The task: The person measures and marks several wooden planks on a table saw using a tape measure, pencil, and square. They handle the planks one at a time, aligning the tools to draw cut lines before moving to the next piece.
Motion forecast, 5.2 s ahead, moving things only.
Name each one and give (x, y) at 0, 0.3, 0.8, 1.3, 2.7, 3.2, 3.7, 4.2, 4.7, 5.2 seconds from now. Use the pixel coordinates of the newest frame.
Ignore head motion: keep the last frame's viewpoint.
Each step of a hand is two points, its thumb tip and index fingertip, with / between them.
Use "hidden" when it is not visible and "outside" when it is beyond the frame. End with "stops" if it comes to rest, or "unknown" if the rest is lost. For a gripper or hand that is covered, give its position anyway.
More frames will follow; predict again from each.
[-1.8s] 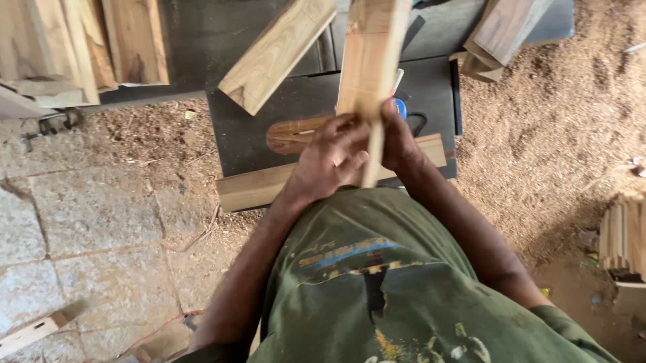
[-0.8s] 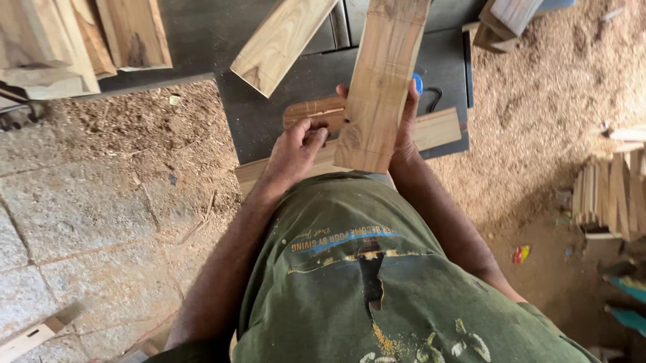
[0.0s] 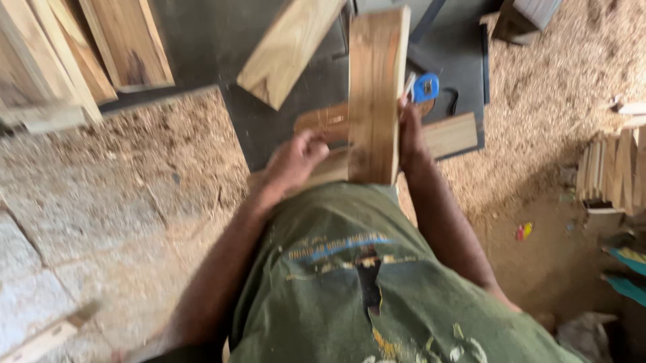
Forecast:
short wooden plank with a knot: (376, 96) (383, 84) (389, 96) (383, 92) (353, 89) (325, 99) (332, 99) stops
short pale plank with swirling grain: (291, 45) (291, 45) (291, 45) (291, 45) (276, 35) (267, 51) (270, 52) (272, 56) (263, 62) (260, 60)
blue tape measure: (425, 87) (425, 87) (425, 87) (425, 87) (425, 87) (425, 87) (425, 87) (425, 87) (425, 87) (426, 68)
orange and white pencil: (408, 87) (417, 76) (415, 85) (410, 79) (392, 97) (372, 120) (401, 119) (401, 115) (449, 103) (422, 75)
left hand: (326, 148)/(321, 139) (309, 137)/(303, 127) (324, 140)/(318, 131) (322, 140)/(317, 130) (283, 113)/(220, 84) (281, 114)/(220, 85) (291, 115)/(231, 95) (291, 114)/(245, 94) (281, 126)/(246, 109) (289, 118)/(247, 93)
right hand: (404, 100)/(373, 101) (415, 82)/(369, 83) (416, 91)/(372, 92) (407, 82)/(363, 93) (366, 119)/(383, 109) (356, 129)/(362, 126) (375, 131)/(380, 127) (373, 126)/(379, 120) (446, 88)/(416, 92) (410, 62)/(429, 44)

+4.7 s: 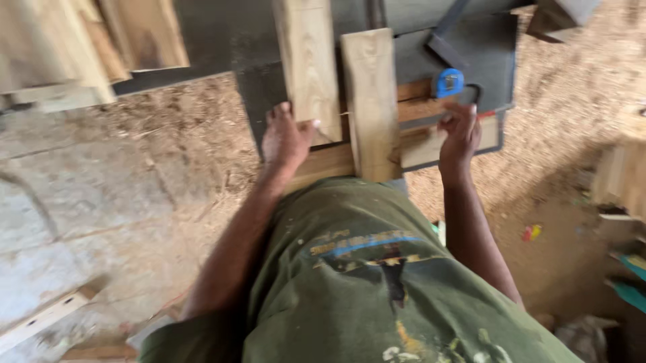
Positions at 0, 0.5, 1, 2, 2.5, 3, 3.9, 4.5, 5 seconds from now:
short wooden plank with a knot: (372, 105) (372, 105) (372, 105) (372, 105) (372, 105) (372, 105) (375, 116) (325, 84) hidden
short pale plank with swirling grain: (309, 66) (310, 67) (291, 90) (291, 90) (291, 90) (291, 90) (291, 90) (295, 67) (311, 80)
blue tape measure: (449, 83) (450, 80) (333, 141) (264, 61) (261, 45) (263, 71) (266, 111) (270, 139) (270, 139)
orange and white pencil: (476, 117) (454, 89) (384, 141) (383, 155) (379, 156) (381, 156) (398, 153) (358, 122) (377, 139)
brown plank with dark end stain: (149, 33) (149, 33) (149, 33) (149, 33) (149, 33) (149, 33) (149, 33) (149, 33) (112, 20)
left hand: (317, 125)/(284, 106) (326, 119)/(289, 93) (350, 160)/(333, 107) (265, 58)/(260, 61) (259, 33)/(251, 17) unknown
right hand: (475, 103)/(445, 103) (445, 76)/(465, 60) (342, 147)/(337, 132) (370, 136)/(376, 131) (366, 140)/(372, 134) (367, 140)/(374, 135) (364, 160)/(409, 128) (334, 133)/(355, 85) (353, 141)/(366, 116)

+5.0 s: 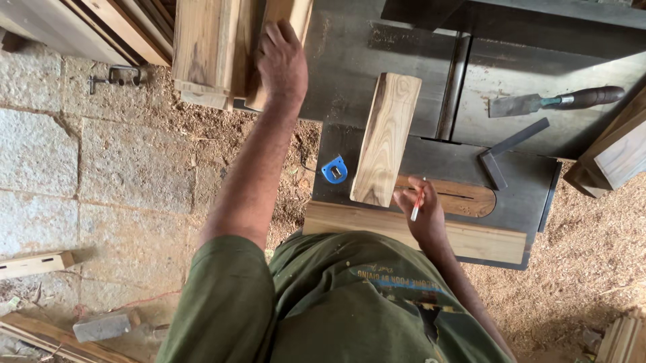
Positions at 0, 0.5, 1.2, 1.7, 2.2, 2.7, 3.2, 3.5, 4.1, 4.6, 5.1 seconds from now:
orange and white pencil: (418, 202) (426, 208) (416, 215) (417, 215) (416, 215) (406, 212) (401, 217) (423, 241) (506, 217) (620, 154) (515, 223)
reddish-brown tapered plank: (622, 156) (622, 156) (622, 156) (622, 156) (622, 156) (622, 156) (622, 156) (622, 156) (622, 156) outside (497, 168)
brown plank with dark end stain: (281, 50) (283, 29) hidden hidden hidden hidden hidden hidden hidden hidden hidden
grey-brown streaked plank: (204, 42) (204, 42) (269, 41) (255, 42) (267, 46) stops
pale greenish plank: (204, 93) (204, 93) (204, 93) (204, 93) (209, 29) outside (287, 90) stops
left hand: (300, 48)/(280, 15) (292, 19)/outside (303, 45)/outside (284, 17)/outside (243, 36)/outside (230, 41)/outside (361, 195)/(365, 169) (360, 214)/(363, 192) (386, 229)/(385, 212) (385, 223)/(378, 210) (469, 201)/(442, 175)
right hand: (398, 195)/(414, 182) (407, 197)/(420, 187) (409, 205)/(418, 196) (410, 206)/(419, 195) (410, 206)/(418, 195) (403, 204)/(411, 193) (395, 209)/(407, 199) (406, 237)/(429, 223) (498, 209)/(531, 197) (593, 147)/outside (492, 228)/(507, 192)

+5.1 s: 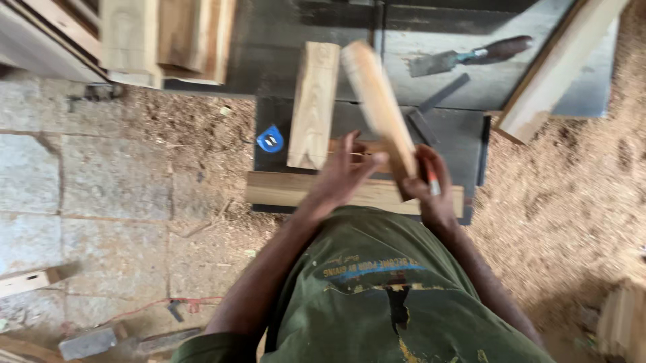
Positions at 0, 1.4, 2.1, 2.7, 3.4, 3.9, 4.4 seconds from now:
long wooden plank: (363, 195) (363, 195) (352, 196) (337, 184) stops
blue tape measure: (270, 140) (270, 140) (265, 148) (375, 169) (417, 172) (402, 172) (415, 180)
orange and white pencil: (432, 179) (405, 208) (446, 215) (410, 180) (446, 173) (431, 172) (450, 185)
reddish-brown tapered plank: (382, 113) (172, 43) (172, 43) (172, 43) (172, 43) outside (330, 107)
left hand: (375, 158)/(352, 139) (281, 176)/(273, 157) (277, 152)/(261, 127) (381, 195)/(371, 146) (241, 43)/(193, 6) (233, 40)/(176, 18) (328, 127)/(303, 109)
right hand: (408, 186)/(423, 150) (397, 205)/(413, 190) (443, 202)/(457, 194) (383, 169)/(373, 161) (418, 167)/(414, 162) (406, 168)/(405, 159) (422, 173)/(420, 171)

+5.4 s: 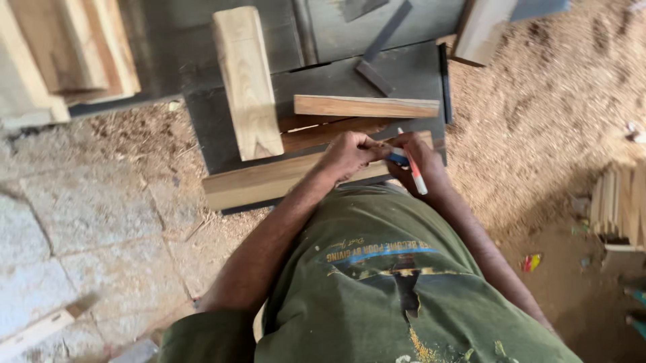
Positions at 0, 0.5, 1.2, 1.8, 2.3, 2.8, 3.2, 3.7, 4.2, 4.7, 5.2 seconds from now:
long wooden plank: (308, 173) (308, 173) (308, 173) (326, 167) (328, 156) (327, 170) (338, 170) stops
blue tape measure: (398, 157) (462, 123) (457, 130) (457, 162) (480, 178) (490, 185) (371, 175) (304, 184) (292, 173) (284, 161) (285, 166)
orange and white pencil: (415, 171) (478, 133) (472, 144) (479, 162) (507, 181) (530, 188) (420, 177) (432, 161) (448, 175) (403, 164) (388, 163)
left hand: (386, 147)/(376, 152) (294, 104)/(285, 110) (295, 114)/(289, 117) (337, 175)/(325, 138) (349, 152)/(334, 145) (348, 182)/(348, 157) (384, 179)/(375, 161) (310, 180)/(308, 181) (302, 169)/(299, 169) (301, 159)/(293, 161) (301, 163)/(291, 163)
right hand: (390, 162)/(400, 144) (456, 134)/(456, 116) (455, 141)/(446, 125) (450, 168)/(446, 154) (470, 182)/(474, 166) (496, 167)/(498, 161) (394, 164)/(390, 165) (410, 154)/(412, 155) (424, 157)/(413, 158) (374, 157)/(377, 157) (362, 154)/(367, 154)

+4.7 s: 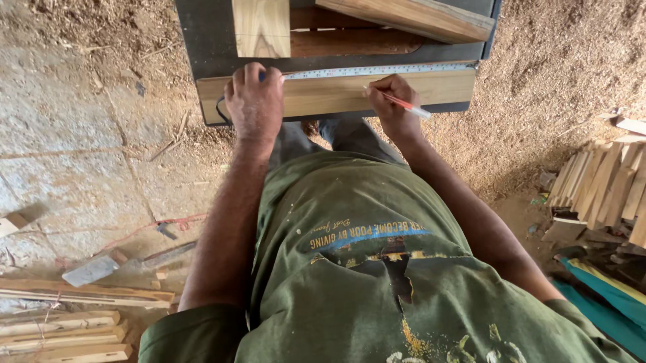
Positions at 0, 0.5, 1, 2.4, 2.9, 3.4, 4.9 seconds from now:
blue tape measure: (262, 76) (264, 83) (264, 83) (265, 84) (277, 81) (368, 118) (391, 95)
orange and white pencil: (402, 103) (385, 99) (376, 102) (371, 100) (392, 110) (384, 131) (394, 109)
left hand: (283, 77)/(274, 78) (283, 82)/(271, 80) (283, 82)/(272, 79) (284, 82)/(272, 78) (282, 83)/(279, 79) (297, 99)/(304, 102) (200, 100)/(197, 101)
right hand: (371, 89)/(374, 90) (358, 84)/(363, 84) (349, 88)/(356, 89) (344, 87)/(350, 87) (358, 96)/(361, 95) (357, 116)/(360, 110) (379, 97)/(386, 94)

